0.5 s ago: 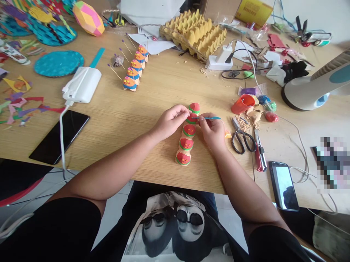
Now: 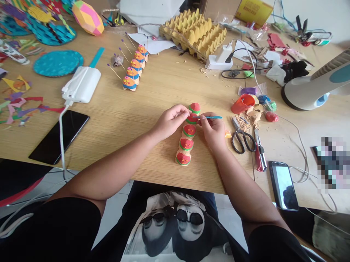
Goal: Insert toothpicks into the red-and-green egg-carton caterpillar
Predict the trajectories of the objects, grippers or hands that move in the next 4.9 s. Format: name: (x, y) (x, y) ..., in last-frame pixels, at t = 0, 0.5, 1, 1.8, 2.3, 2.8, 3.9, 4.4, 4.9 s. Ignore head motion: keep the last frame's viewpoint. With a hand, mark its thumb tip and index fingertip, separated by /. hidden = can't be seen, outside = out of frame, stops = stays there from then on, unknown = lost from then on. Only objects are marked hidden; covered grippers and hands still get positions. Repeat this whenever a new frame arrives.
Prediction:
thin blue craft tool: (211, 117) (211, 117) (212, 118) (218, 116) (249, 111) hidden (209, 124) (207, 123) (211, 124)
orange clay in clear plastic wrapper: (227, 135) (227, 135) (227, 135) (227, 135) (227, 135) (222, 129) (200, 127) stops
left hand: (190, 112)/(191, 115) (190, 112)/(191, 115) (190, 112)/(190, 115) (188, 113)/(184, 115) (187, 114)/(183, 114) (187, 113)/(184, 114) (195, 122)/(194, 124) (194, 120)/(190, 127) (195, 124)/(191, 126)
right hand: (200, 114)/(198, 120) (200, 114)/(199, 119) (201, 113)/(200, 119) (210, 110)/(209, 118) (250, 103)/(236, 103) (215, 126)/(228, 123) (192, 130)/(198, 125) (190, 132)/(195, 127) (193, 132)/(200, 126)

